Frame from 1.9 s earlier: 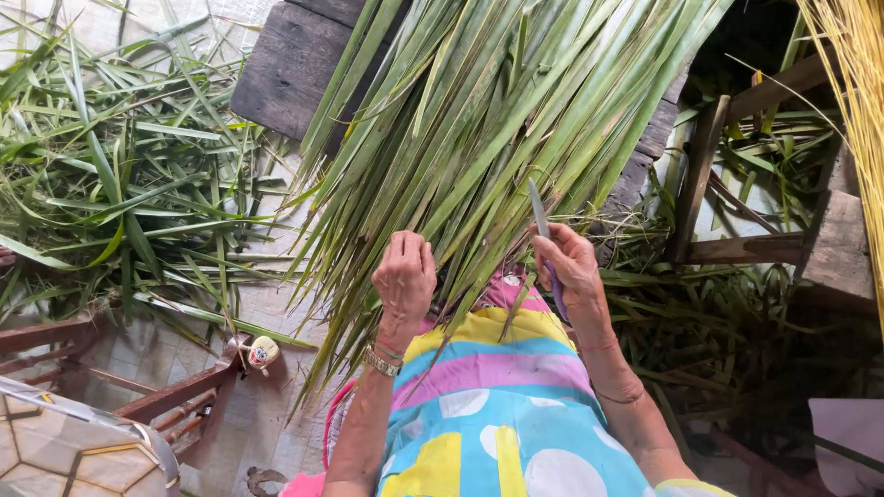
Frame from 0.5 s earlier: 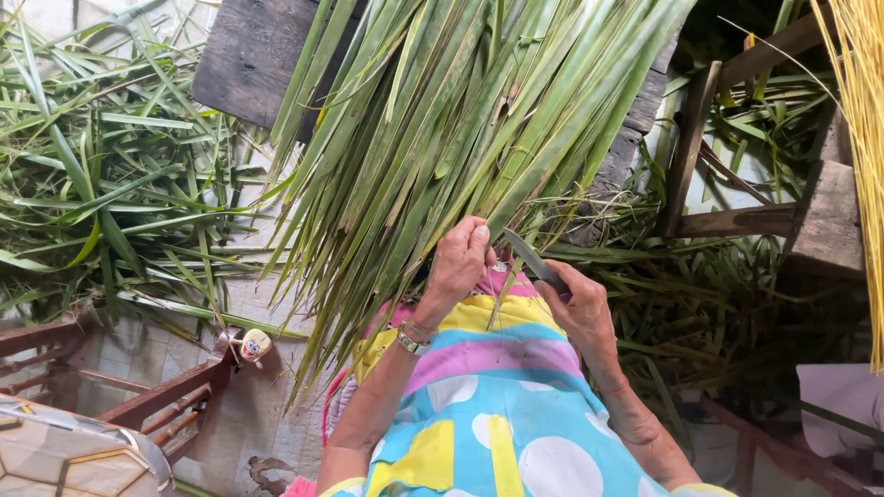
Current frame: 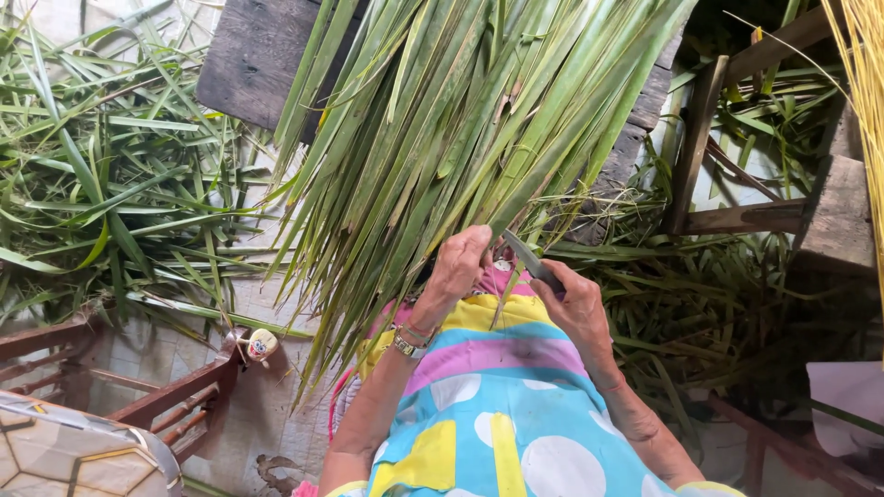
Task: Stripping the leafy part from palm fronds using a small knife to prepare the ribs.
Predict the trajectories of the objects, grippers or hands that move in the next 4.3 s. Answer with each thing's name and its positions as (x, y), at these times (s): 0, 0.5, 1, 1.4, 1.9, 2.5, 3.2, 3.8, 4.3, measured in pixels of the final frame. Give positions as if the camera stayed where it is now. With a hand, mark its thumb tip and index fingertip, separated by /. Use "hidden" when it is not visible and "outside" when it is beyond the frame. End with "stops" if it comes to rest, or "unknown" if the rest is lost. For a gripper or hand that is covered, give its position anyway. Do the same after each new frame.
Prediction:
small knife with purple handle: (539, 269) (536, 277) (535, 277) (537, 271) (617, 194) (633, 218) (720, 270) (600, 271) (643, 247)
single palm leaflet with thin rib: (586, 124) (608, 129) (609, 133) (612, 134) (642, 171) (621, 191) (594, 118) (667, 177) (599, 110)
torn green leaf strip: hidden hidden hidden hidden hidden hidden (639, 220) (700, 171) (726, 177)
left hand: (491, 226)/(498, 259) (494, 242)/(498, 243) (494, 245)/(495, 247) (506, 249)/(504, 256) (456, 283)/(452, 294) (458, 269)/(458, 273) (449, 232)/(455, 228) (555, 262)/(552, 265) (543, 244)/(558, 254)
right hand: (530, 284)/(541, 264) (528, 291)/(537, 274) (531, 294)/(537, 277) (533, 285)/(535, 270) (611, 206)/(605, 196) (630, 199)/(625, 195) (747, 223)/(750, 234) (597, 235)/(592, 243) (631, 241)/(633, 253)

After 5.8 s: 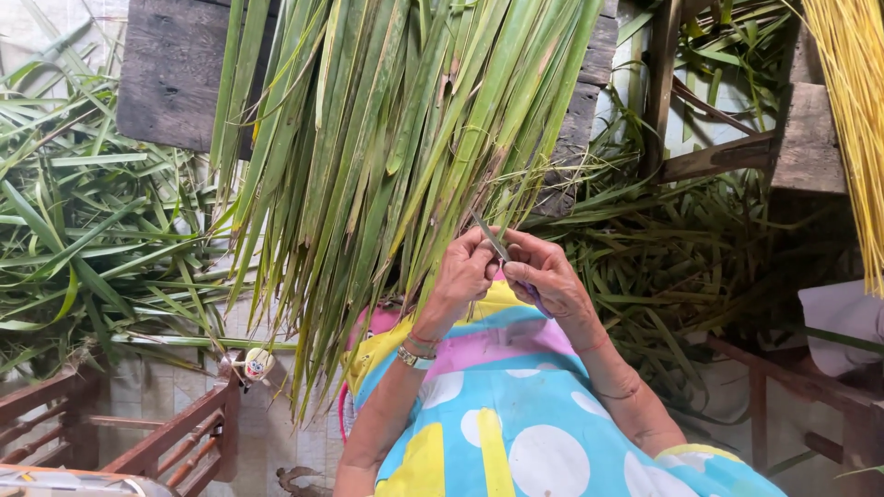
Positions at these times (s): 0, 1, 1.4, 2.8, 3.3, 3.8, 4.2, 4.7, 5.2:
small knife with purple handle: (508, 262) (571, 215) (557, 223) (556, 236) (586, 218) (629, 194) (658, 229) (548, 250) (570, 241)
single palm leaflet with thin rib: (536, 138) (585, 151) (578, 153) (482, 259) (398, 295) (353, 271) (353, 248) (648, 161) (605, 155)
left hand: (491, 238)/(506, 235) (454, 284)/(456, 293) (459, 267)/(460, 275) (482, 266)/(484, 266) (405, 295)/(408, 296) (346, 276)/(354, 284) (345, 240)/(360, 238) (492, 251)/(498, 251) (467, 255)/(477, 260)
right hand: (504, 269)/(497, 227) (567, 187)/(568, 165) (550, 196)/(551, 173) (553, 207)/(550, 180) (593, 181)/(588, 158) (627, 178)/(634, 158) (644, 218)/(660, 202) (539, 238)/(532, 208) (559, 216)/(554, 183)

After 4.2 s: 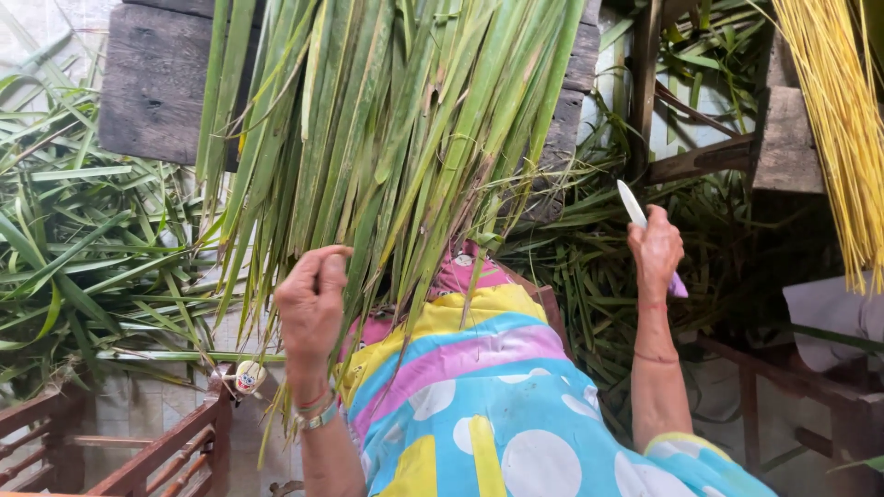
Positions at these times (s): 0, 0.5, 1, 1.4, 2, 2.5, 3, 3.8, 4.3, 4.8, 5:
small knife with purple handle: (646, 235) (538, 257) (558, 248) (515, 251) (495, 275) (492, 268) (535, 246) (515, 257) (543, 232) (529, 246) (534, 242)
single palm leaflet with thin rib: (345, 260) (631, 169) (589, 164) (601, 132) (621, 135) (595, 126) (550, 162) (512, 231) (451, 294) (481, 259) (456, 282)
left hand: (338, 252)/(353, 249) (483, 260)/(489, 260) (459, 264)/(469, 268) (471, 263)/(477, 264) (479, 255)/(484, 271) (483, 254)/(497, 260) (476, 277)/(482, 293) (479, 248)/(490, 258) (435, 307)/(440, 316) (482, 263)/(485, 268) (479, 278)/(480, 284)
right hand: (633, 224)/(647, 208) (528, 246)/(521, 216) (547, 224)/(541, 192) (507, 254)/(504, 221) (493, 284)/(488, 247) (491, 278)/(490, 245) (529, 222)/(528, 192) (513, 235)/(510, 209) (549, 199)/(545, 179) (532, 215)/(527, 194) (536, 213)/(530, 192)

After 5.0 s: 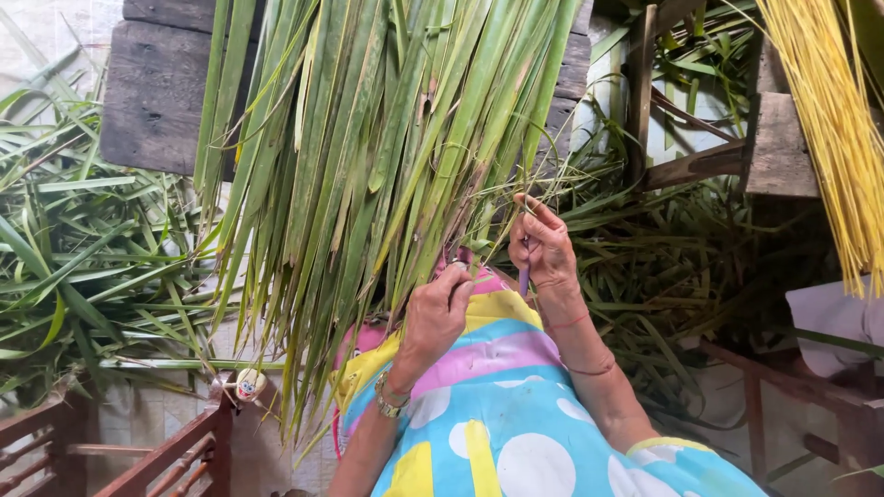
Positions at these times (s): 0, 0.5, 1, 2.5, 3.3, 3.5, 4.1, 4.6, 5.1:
small knife with purple handle: (526, 244) (547, 227) (567, 221) (499, 255) (532, 249) (522, 248) (509, 238) (557, 229) (577, 233)
single palm leaflet with thin rib: (449, 287) (413, 319) (391, 339) (272, 215) (348, 294) (337, 325) (376, 310) (390, 332) (396, 341)
left hand: (471, 283)/(472, 289) (427, 334)/(425, 335) (389, 367)/(392, 364) (145, 378)/(182, 319) (373, 299)/(372, 276) (457, 312)/(460, 288) (473, 254)/(479, 261) (464, 270)/(470, 278) (471, 284)/(472, 293)
right hand: (527, 216)/(521, 195) (554, 196)/(547, 176) (577, 187)/(569, 169) (502, 261)/(494, 250) (530, 217)/(516, 204) (518, 221)/(505, 210) (508, 240)/(508, 231) (545, 213)/(546, 201) (591, 192)/(589, 182)

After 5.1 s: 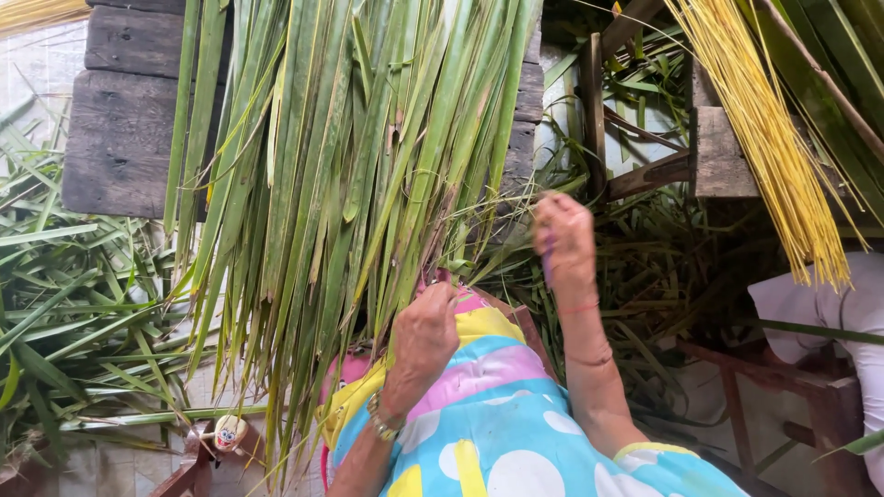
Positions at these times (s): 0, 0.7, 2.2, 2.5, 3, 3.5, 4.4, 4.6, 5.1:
small knife with purple handle: (546, 242) (497, 261) (545, 247) (537, 246) (541, 249) (523, 237) (509, 241) (503, 241) (501, 251)
single palm leaflet with thin rib: (380, 362) (407, 317) (154, 427) (37, 440) hidden hidden hidden hidden hidden
left hand: (449, 299)/(451, 308) (460, 279)/(464, 285) (152, 393)/(164, 379) (86, 440)/(83, 435) (194, 365)/(178, 360) (174, 349)/(162, 341) (284, 149)/(224, 111) (269, 141)/(214, 112) (238, 118)/(229, 99)
right hand: (555, 202)/(552, 193) (492, 259)/(487, 245) (537, 215)/(533, 212) (530, 218)/(525, 215) (527, 218)/(526, 216) (512, 218)/(512, 214) (502, 234)/(498, 230) (500, 242)/(495, 238) (496, 247)/(491, 241)

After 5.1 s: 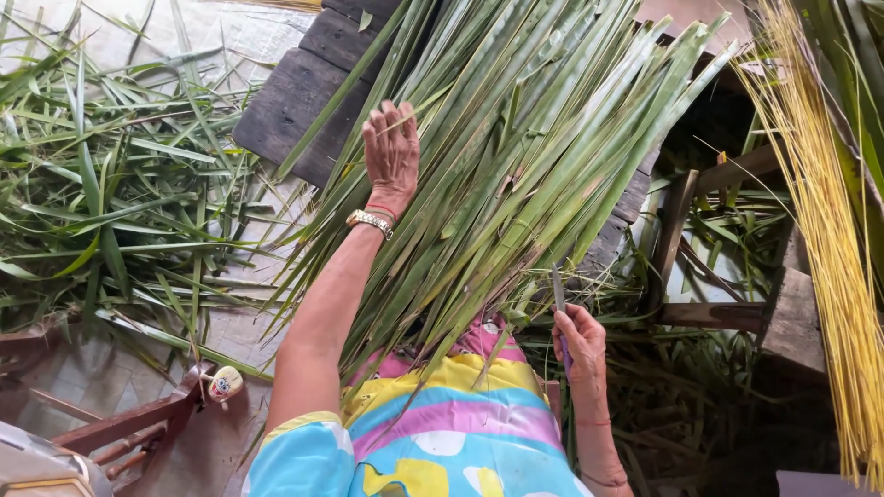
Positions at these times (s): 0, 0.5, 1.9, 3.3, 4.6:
small knife with purple handle: (562, 319) (563, 318) (599, 329) (512, 275) (645, 259)
small bunch of green palm leaflets: (467, 76) (470, 80) (461, 102) (498, 247) (672, 205)
left hand: (402, 120)/(405, 104) (403, 140)/(407, 122) (421, 203)/(425, 195) (454, 358)/(441, 370) (479, 281)/(457, 238)
right hand: (560, 313)/(556, 307) (561, 315)/(557, 310) (595, 323)/(593, 319) (481, 277)/(487, 242) (676, 183)/(648, 210)

